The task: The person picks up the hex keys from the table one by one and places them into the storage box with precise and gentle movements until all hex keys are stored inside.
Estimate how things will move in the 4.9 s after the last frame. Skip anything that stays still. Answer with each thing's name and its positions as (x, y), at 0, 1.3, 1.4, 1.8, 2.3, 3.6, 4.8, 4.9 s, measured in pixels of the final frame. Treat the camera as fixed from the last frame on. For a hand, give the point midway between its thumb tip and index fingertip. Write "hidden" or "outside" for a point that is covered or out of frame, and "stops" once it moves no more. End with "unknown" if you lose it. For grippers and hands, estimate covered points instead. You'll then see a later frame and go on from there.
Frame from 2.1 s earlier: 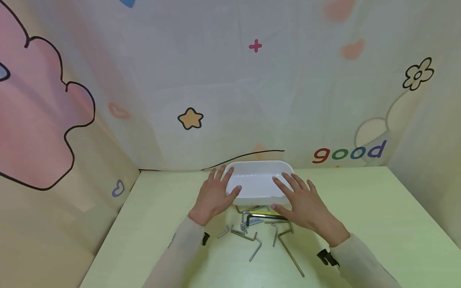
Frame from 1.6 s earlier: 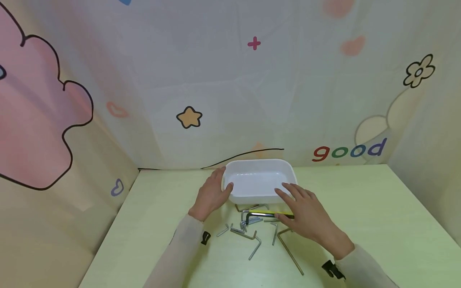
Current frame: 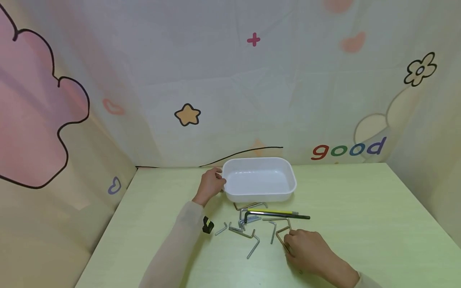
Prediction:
long brass-colored hex key: (285, 247) (286, 247) (286, 247) (286, 243) (285, 233) (277, 193) (264, 167) (265, 169)
right hand: (288, 242) (295, 243) (295, 243) (296, 240) (293, 230) (283, 193) (271, 169) (271, 170)

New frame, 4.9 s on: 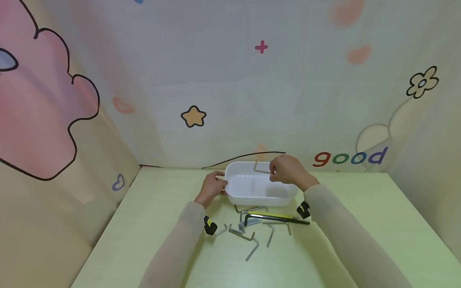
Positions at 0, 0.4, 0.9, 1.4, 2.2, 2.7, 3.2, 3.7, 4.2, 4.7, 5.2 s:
long brass-colored hex key: (267, 172) (265, 175) (262, 180) (262, 184) (264, 190) stops
right hand: (273, 174) (271, 174) (265, 178) (265, 180) (266, 180) (265, 182) (263, 190) (267, 205) (275, 217) (279, 215) (279, 215)

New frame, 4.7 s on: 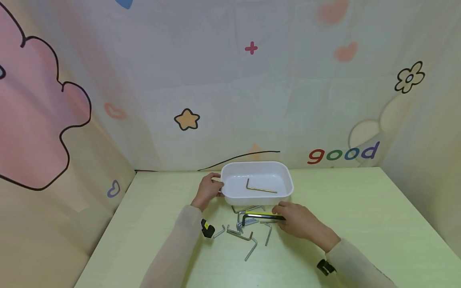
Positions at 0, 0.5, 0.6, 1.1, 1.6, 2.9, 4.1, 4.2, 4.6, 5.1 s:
long yellow hex key: (265, 213) (265, 213) (265, 213) (266, 213) (266, 214) (266, 218) (266, 209) (266, 207) (265, 200) (262, 189)
right hand: (275, 214) (276, 213) (276, 214) (276, 214) (276, 215) (279, 214) (278, 206) (278, 203) (276, 197) (274, 187)

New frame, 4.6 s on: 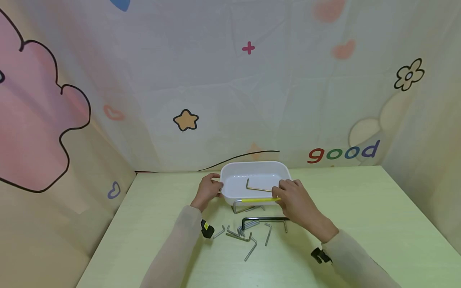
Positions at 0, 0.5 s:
long yellow hex key: (264, 200) (261, 189)
right hand: (275, 197) (273, 186)

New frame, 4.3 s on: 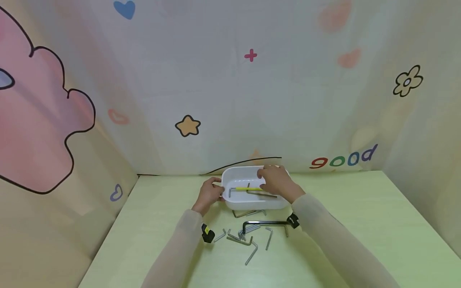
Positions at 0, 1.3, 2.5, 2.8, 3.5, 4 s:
right hand: (260, 180) (261, 194) (271, 217) stops

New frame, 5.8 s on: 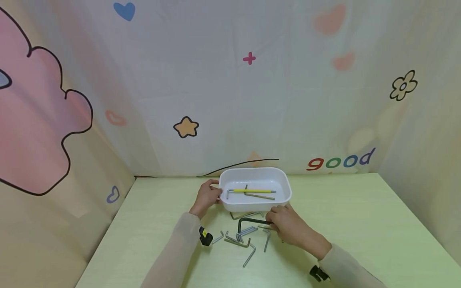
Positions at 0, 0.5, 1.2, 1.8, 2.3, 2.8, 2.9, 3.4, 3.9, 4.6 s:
large black hex key: (267, 222) (267, 216) (267, 201) (266, 193) (263, 187) (261, 180) (260, 180) (259, 175) (257, 174) (255, 176)
right hand: (270, 219) (268, 214) (270, 200) (269, 192) (266, 186) (263, 180) (262, 179) (261, 175) stops

